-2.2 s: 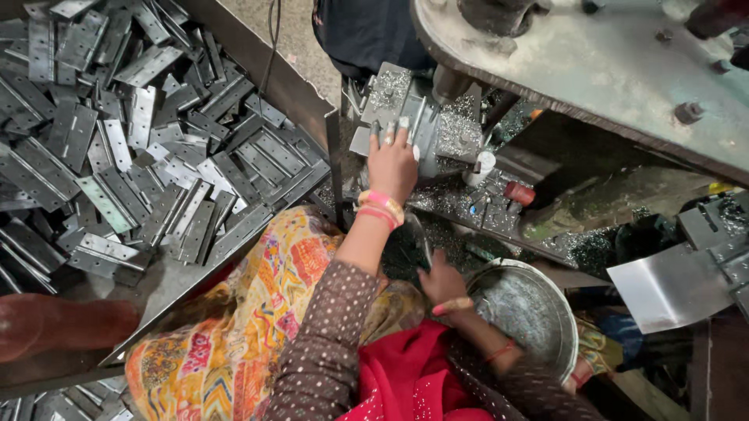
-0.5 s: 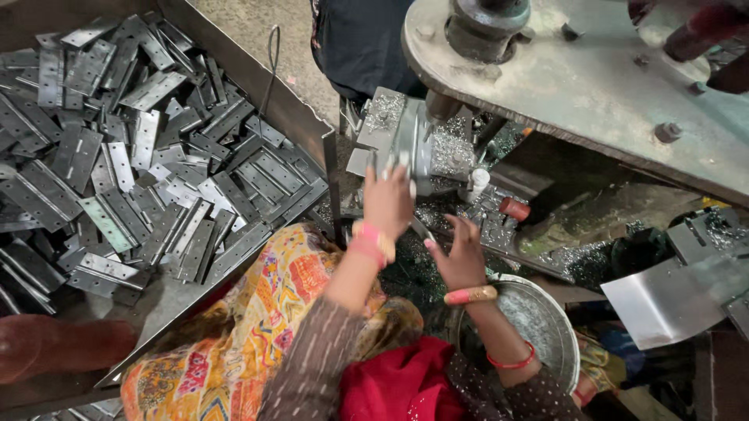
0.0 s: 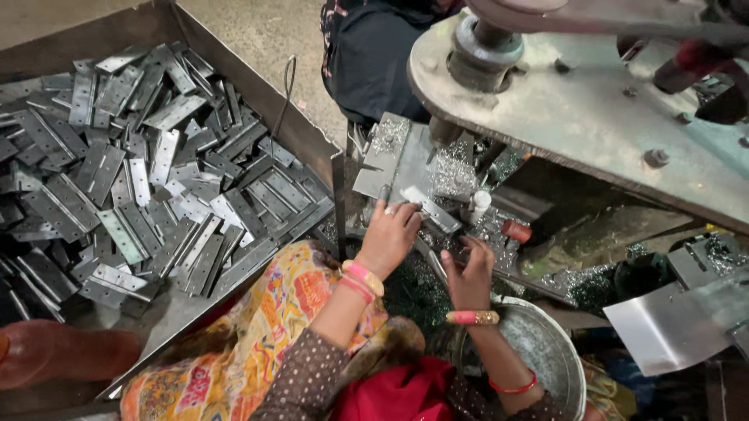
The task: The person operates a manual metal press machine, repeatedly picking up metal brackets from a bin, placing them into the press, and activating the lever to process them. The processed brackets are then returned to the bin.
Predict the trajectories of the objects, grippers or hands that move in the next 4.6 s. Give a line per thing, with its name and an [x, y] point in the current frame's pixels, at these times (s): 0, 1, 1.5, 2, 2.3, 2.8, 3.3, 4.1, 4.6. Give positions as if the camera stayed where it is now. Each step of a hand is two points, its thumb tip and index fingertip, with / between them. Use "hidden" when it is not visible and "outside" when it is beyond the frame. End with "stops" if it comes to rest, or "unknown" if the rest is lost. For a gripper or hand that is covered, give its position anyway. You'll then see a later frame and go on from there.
metal press lever handle: [435, 264] [433, 262] [436, 269] [427, 255] [423, 282] [425, 283] [431, 270] [424, 283] [425, 281]
steel hinge bracket: [429, 210] [419, 179] [415, 171] [414, 173] [413, 173] [416, 158] [419, 151] [418, 149] [419, 142]
left hand: [415, 224]/[416, 216] [413, 195]/[419, 191] [412, 209]/[411, 202] [410, 197]/[409, 191] [411, 198]/[408, 193] [411, 191]/[410, 186] [415, 192]/[414, 187] [415, 195]/[414, 190] [411, 177]/[411, 176]
right hand: [444, 254]/[465, 237] [442, 254]/[460, 238] [441, 256]/[454, 241] [434, 267]/[452, 252] [414, 300]/[436, 284] [419, 299]/[437, 287] [419, 289]/[440, 279] [417, 305]/[435, 291] [419, 299]/[438, 283]

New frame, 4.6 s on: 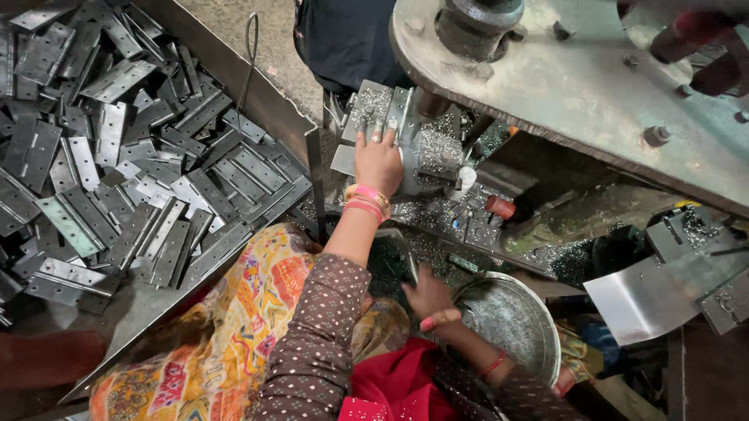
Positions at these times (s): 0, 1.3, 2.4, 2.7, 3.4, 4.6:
metal press lever handle: [410, 262] [413, 240] stops
steel hinge bracket: [401, 115] [401, 116] [401, 116] [404, 107] [405, 98] hidden
steel hinge bracket: [163, 228] [131, 245] [367, 172] [394, 154] [393, 146] [400, 122]
left hand: [394, 154]/[393, 154] [150, 268]/[149, 265] [389, 196]/[369, 179] [397, 189]/[392, 177] [389, 185]/[389, 170] [390, 160]/[390, 160]
right hand: [403, 281]/[422, 264] [421, 243]/[431, 226] [413, 248]/[422, 237] [413, 248]/[422, 236] [403, 271]/[426, 250] [406, 272]/[429, 256]

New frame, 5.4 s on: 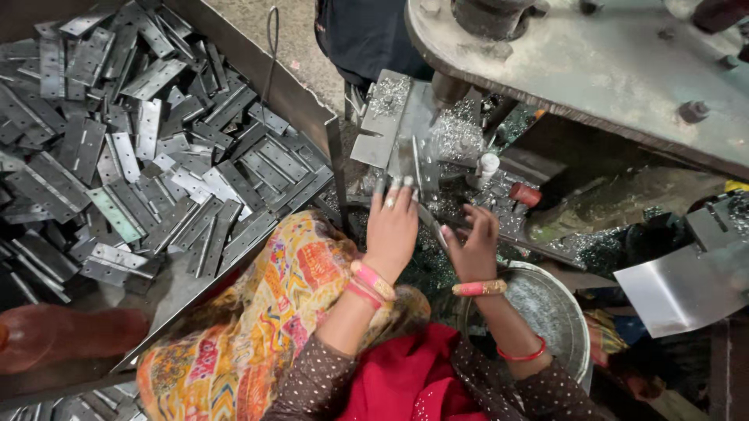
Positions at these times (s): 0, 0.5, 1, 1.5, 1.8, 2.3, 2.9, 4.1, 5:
metal press lever handle: [437, 230] [440, 236] [440, 233] [435, 237] [427, 250] [430, 251] [430, 250] [428, 248] [433, 228]
steel hinge bracket: [415, 167] [410, 137] [401, 153] [416, 142] [412, 138] [415, 128] [416, 124] [415, 117] [419, 118]
left hand: [412, 204]/[409, 190] [416, 159]/[415, 148] [405, 175]/[382, 155] [417, 180]/[412, 171] [409, 180]/[406, 168] [411, 160]/[411, 155] [410, 158]/[409, 155] [412, 159]/[412, 158] [411, 167]/[411, 161]
right hand: [443, 228]/[467, 204] [450, 228]/[477, 206] [449, 227]/[471, 207] [428, 251]/[450, 227] [419, 273]/[438, 253] [421, 266]/[438, 246] [421, 268]/[440, 252] [421, 270]/[439, 252] [424, 259]/[445, 240]

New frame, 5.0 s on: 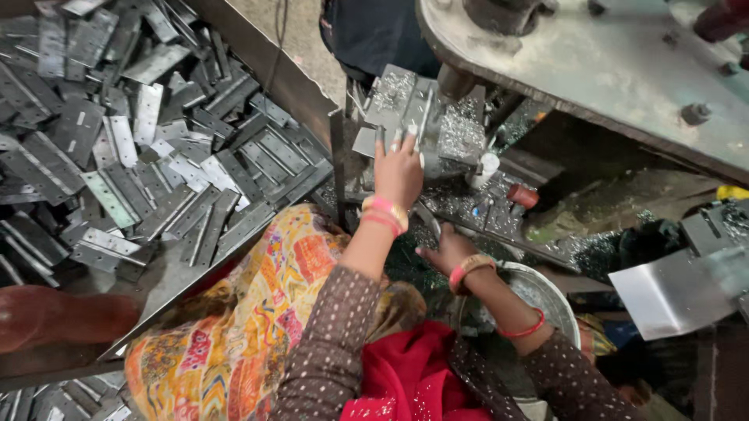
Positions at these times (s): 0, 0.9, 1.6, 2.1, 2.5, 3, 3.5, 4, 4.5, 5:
metal press lever handle: [432, 225] [433, 225] [430, 245] [431, 224] [430, 221] [432, 222] [435, 227] [437, 227] [426, 248] [430, 238]
steel hinge bracket: [423, 115] [424, 103] [419, 103] [428, 97] [428, 97] [428, 97] [428, 97] [427, 89] [428, 79] hidden
steel hinge bracket: [192, 212] [192, 212] [192, 212] [192, 212] [191, 218] [191, 219] [357, 150] [418, 137] [420, 133] [422, 119]
left hand: [414, 162]/[414, 156] [415, 151]/[415, 151] [399, 161]/[400, 158] [211, 244]/[192, 234] [204, 241]/[191, 235] [204, 237]/[194, 221] [350, 178]/[332, 155] [418, 176]/[414, 168] [412, 167]/[407, 159] [414, 147]/[412, 146]
right hand: [422, 255]/[443, 237] [420, 249]/[445, 233] [420, 264]/[438, 244] [429, 234]/[440, 217] [433, 233]/[442, 217] [434, 233]/[445, 217] [429, 235]/[439, 218] [428, 237]/[437, 220] [420, 263]/[436, 249] [421, 258]/[443, 246]

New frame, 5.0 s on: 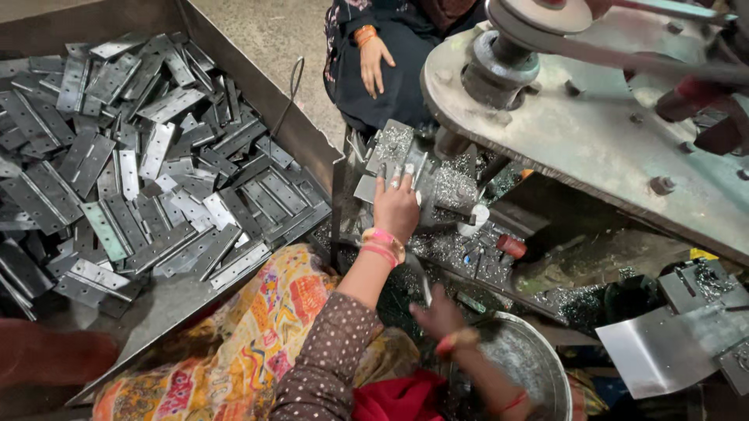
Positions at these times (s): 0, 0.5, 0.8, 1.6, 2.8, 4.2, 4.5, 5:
metal press lever handle: [423, 284] [427, 270] [421, 294] [424, 289] [438, 279] [431, 271] [428, 267] [420, 293]
steel hinge bracket: [419, 171] [421, 165] [421, 164] [420, 152] [418, 218] [414, 193] [416, 188] [411, 181]
left hand: [412, 197]/[410, 196] [415, 203]/[414, 198] [416, 205]/[414, 202] [411, 193]/[410, 189] [413, 243]/[416, 230] [416, 225]/[411, 218] [419, 223]/[412, 218] [403, 217]/[399, 208]
right hand: [413, 303]/[436, 293] [416, 301]/[439, 286] [411, 314]/[430, 301] [411, 309]/[430, 292] [445, 267]/[478, 245] [437, 269]/[463, 245] [435, 273]/[460, 248] [409, 316]/[427, 301]

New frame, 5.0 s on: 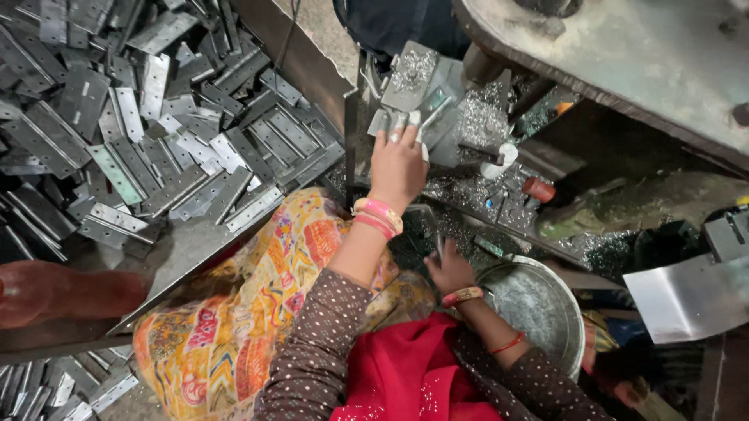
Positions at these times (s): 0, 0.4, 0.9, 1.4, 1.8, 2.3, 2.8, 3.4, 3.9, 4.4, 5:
metal press lever handle: [438, 239] [442, 228] [445, 216] [441, 226] [435, 239] [439, 210] [442, 214] [445, 215] [452, 220] stops
steel hinge bracket: [432, 116] [436, 109] [442, 101] [443, 96] [446, 81] stops
steel hinge bracket: [231, 195] [231, 195] [231, 195] [231, 195] [231, 195] [231, 195] [221, 192] [296, 152] [421, 134] [421, 128] [423, 139]
left hand: [422, 158]/[418, 148] [429, 149]/[427, 142] [434, 142]/[431, 138] [431, 148]/[429, 142] [434, 130]/[434, 130] [275, 204]/[265, 186] [220, 208]/[216, 187] [285, 169]/[288, 158] [406, 145]/[399, 138] [394, 142]/[396, 127] [396, 166]/[399, 154]
right hand: [426, 261]/[445, 246] [430, 251]/[453, 240] [431, 248]/[459, 230] [430, 252]/[456, 236] [426, 259]/[446, 248] [444, 224]/[458, 206] [444, 224]/[455, 206] [442, 225]/[453, 208] [443, 230]/[454, 213] stops

